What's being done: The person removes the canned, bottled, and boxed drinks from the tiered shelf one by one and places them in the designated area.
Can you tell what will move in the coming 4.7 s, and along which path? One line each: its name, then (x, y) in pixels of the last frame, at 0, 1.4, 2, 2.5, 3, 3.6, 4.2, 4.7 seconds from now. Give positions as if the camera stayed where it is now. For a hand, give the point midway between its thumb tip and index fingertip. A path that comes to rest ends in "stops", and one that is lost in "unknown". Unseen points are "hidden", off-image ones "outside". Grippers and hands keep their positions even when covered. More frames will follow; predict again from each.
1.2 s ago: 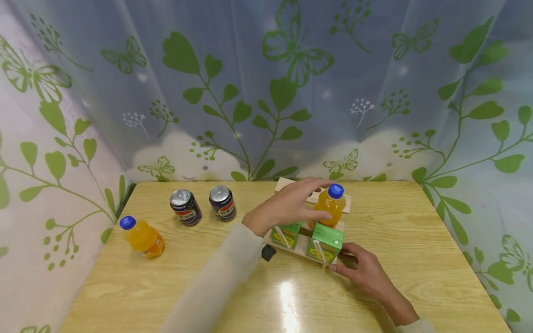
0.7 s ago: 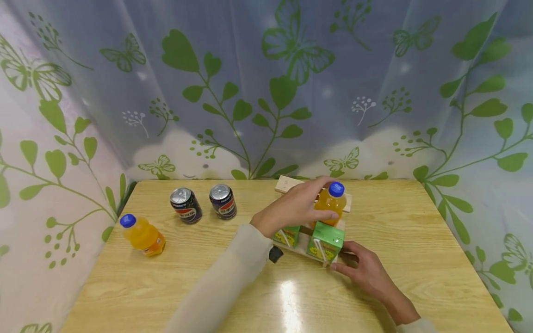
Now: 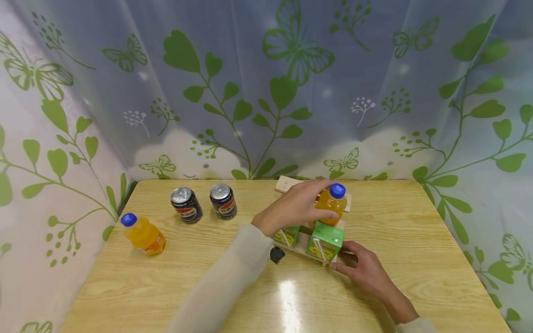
orange drink bottle with blue cap: (331, 205) (316, 190) (296, 181) (274, 181) (252, 186) (226, 195) (204, 208) (193, 218)
left hand: (335, 199) (319, 181) (299, 172) (277, 173) (256, 176) (230, 184) (208, 197) (197, 205)

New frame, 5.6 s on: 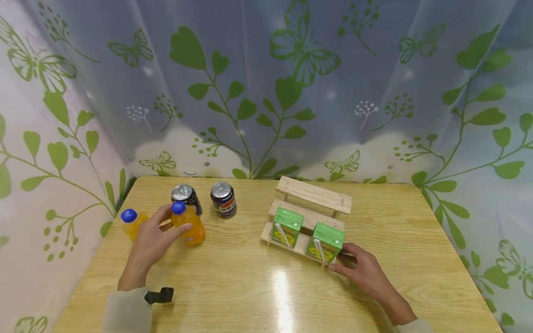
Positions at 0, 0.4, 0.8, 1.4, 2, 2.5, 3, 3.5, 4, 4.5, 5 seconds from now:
left hand: (190, 212) (188, 212) (189, 214) (188, 213) (191, 199) (209, 191) (240, 193) (268, 205) (283, 216) (290, 221) (290, 219)

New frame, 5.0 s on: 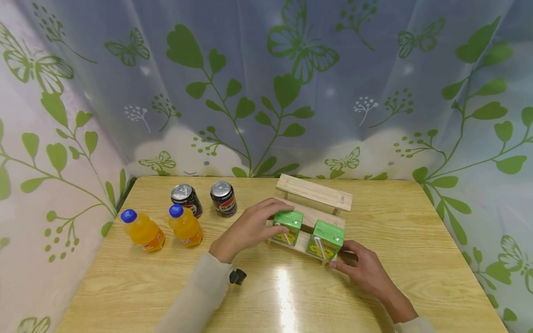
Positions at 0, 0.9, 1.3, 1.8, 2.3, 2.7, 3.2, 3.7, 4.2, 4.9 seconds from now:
green drink carton with straw: (287, 228) (266, 226) (251, 228) (232, 232) (218, 240) (207, 246) (192, 252) (175, 256) (167, 256) (165, 258)
left hand: (291, 218) (269, 217) (254, 220) (234, 223) (219, 230) (208, 237) (193, 242) (177, 246) (169, 246) (169, 248)

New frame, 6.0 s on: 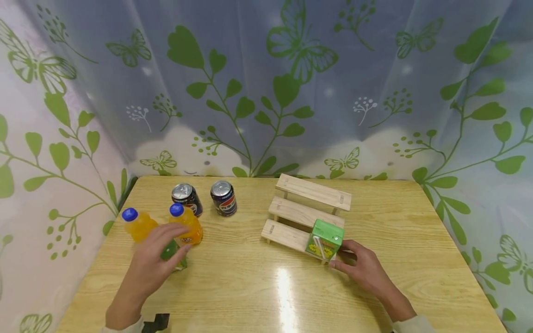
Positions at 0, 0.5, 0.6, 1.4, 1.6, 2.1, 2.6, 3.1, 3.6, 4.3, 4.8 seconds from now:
green drink carton with straw: (325, 240) (325, 240) (325, 240) (325, 240) (325, 240) (325, 240) (326, 241) (327, 241) (324, 240) (295, 231) (268, 224)
left hand: (195, 235) (222, 230) (228, 229) (271, 222) (284, 223) (309, 226) (324, 230) (324, 230) (320, 229) (292, 221) (266, 215)

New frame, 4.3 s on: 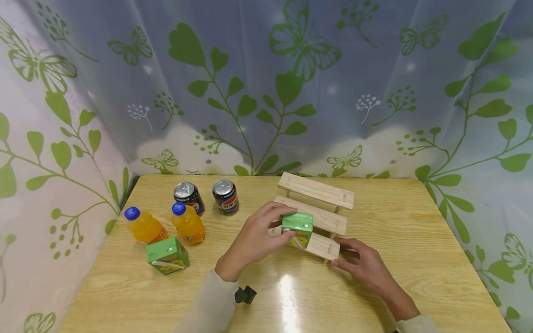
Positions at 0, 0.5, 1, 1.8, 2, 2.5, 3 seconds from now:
green drink carton with straw: (297, 230) (270, 223) (246, 225) (227, 236) (225, 238) stops
left hand: (295, 220) (269, 214) (244, 217) (225, 228) (224, 230) stops

